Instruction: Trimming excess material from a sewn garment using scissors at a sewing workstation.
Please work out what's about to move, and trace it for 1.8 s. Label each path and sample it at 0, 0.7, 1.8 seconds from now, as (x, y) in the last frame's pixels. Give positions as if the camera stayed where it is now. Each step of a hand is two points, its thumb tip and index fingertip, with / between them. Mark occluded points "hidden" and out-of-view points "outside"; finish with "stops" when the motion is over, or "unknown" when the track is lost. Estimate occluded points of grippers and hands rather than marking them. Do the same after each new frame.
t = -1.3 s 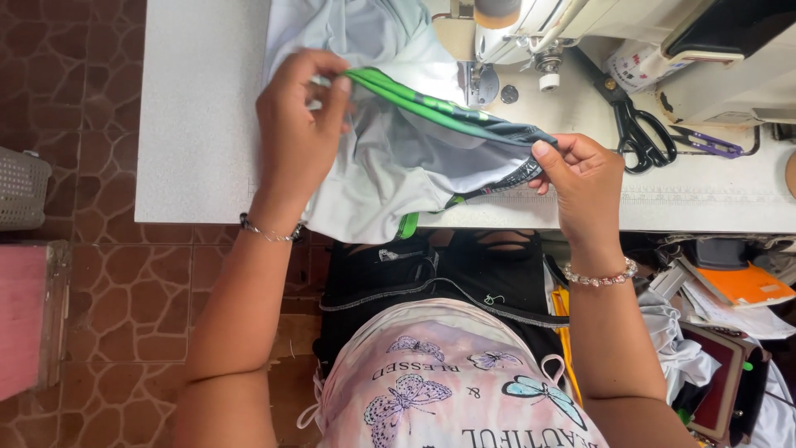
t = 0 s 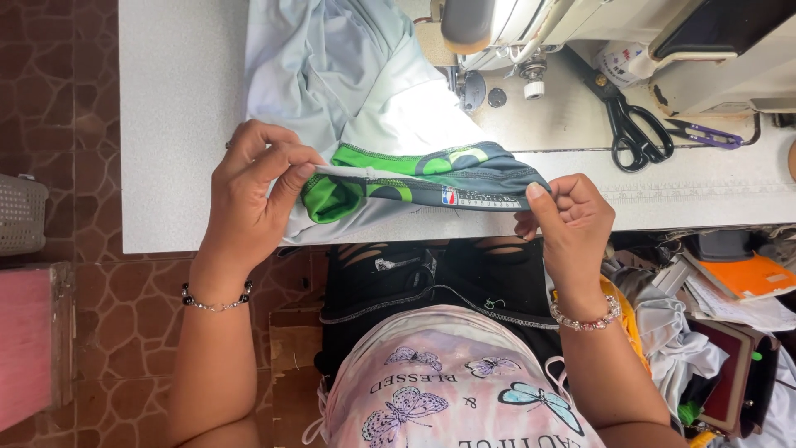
light grey garment with green and black trim: (379, 124) (347, 121) (337, 109)
large black scissors: (622, 115) (612, 102) (575, 217)
left hand: (308, 158)/(320, 162) (334, 194)/(327, 202) (337, 185)/(332, 194)
right hand: (532, 185)/(536, 200) (613, 153)/(629, 122) (578, 266)/(579, 256)

